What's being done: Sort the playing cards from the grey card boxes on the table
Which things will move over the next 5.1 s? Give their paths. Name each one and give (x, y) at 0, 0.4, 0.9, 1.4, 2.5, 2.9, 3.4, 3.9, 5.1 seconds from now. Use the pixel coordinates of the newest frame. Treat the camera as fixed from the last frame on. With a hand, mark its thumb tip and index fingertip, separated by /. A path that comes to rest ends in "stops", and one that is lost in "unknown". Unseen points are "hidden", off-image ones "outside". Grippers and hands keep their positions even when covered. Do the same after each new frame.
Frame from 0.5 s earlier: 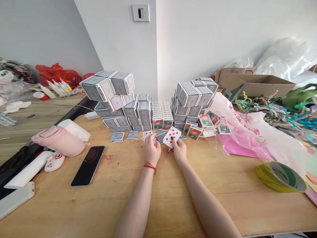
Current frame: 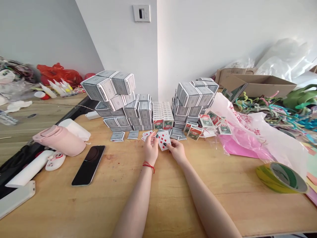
left hand: (156, 139)/(155, 133) (160, 139)/(158, 138) (158, 138)/(156, 140) (162, 140)/(161, 142) (162, 142)/(163, 140) (161, 142)/(163, 140) (161, 142)/(163, 142) stops
right hand: (166, 144)/(166, 143) (172, 139)/(171, 141) (172, 139)/(171, 140) (172, 141)/(171, 139) (170, 141)/(168, 140) stops

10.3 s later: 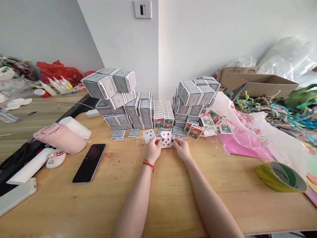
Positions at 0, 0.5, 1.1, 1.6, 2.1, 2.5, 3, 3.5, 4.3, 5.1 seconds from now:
left hand: (162, 141)/(162, 142) (167, 144)/(166, 145) (166, 143)/(166, 145) (166, 144)/(167, 146) (164, 142)/(163, 144) (167, 143)/(166, 146) (164, 142)/(162, 144) (167, 144)/(165, 145) (165, 142)/(163, 143) (168, 142)/(169, 141)
right hand: (172, 140)/(169, 138) (175, 141)/(172, 140) (175, 140)/(173, 138) (177, 139)/(175, 140) (175, 141)/(172, 138) (175, 141)/(174, 138) (174, 142)/(171, 139) (174, 142)/(174, 143) (172, 140)/(168, 139) (168, 142)/(167, 147)

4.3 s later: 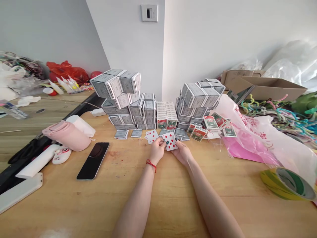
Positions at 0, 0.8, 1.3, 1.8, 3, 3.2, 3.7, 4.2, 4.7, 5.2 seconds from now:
left hand: (168, 142)/(166, 144) (171, 142)/(172, 142) (170, 141)/(171, 140) (165, 142)/(164, 136) (164, 140)/(167, 135) stops
right hand: (175, 141)/(171, 140) (171, 143)/(170, 148) (167, 147)/(167, 151) (172, 143)/(170, 142) (172, 143)/(172, 138) (172, 143)/(171, 138) (171, 143)/(171, 137) (171, 144)/(171, 138) (171, 144)/(171, 139) (172, 143)/(170, 141)

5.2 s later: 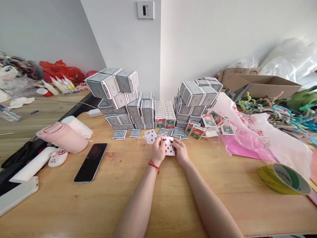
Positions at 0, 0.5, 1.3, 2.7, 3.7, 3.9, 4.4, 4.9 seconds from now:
left hand: (164, 141)/(166, 137) (165, 142)/(167, 139) (165, 142)/(169, 141) (162, 141)/(166, 143) stops
right hand: (171, 143)/(169, 140) (173, 142)/(171, 141) (173, 142)/(172, 141) (169, 143)/(168, 145) (168, 144)/(164, 147) (167, 144)/(163, 147) (167, 145)/(166, 150) (168, 143)/(164, 143)

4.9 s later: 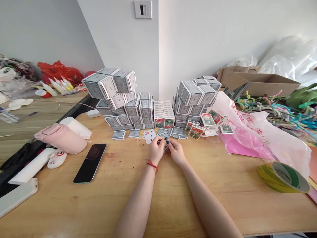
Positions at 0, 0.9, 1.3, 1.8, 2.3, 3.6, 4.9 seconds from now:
right hand: (167, 143)/(163, 143) (169, 143)/(166, 145) (170, 142)/(166, 144) (169, 144)/(165, 144) (171, 142)/(167, 143) (167, 142)/(167, 144) (170, 143)/(170, 142)

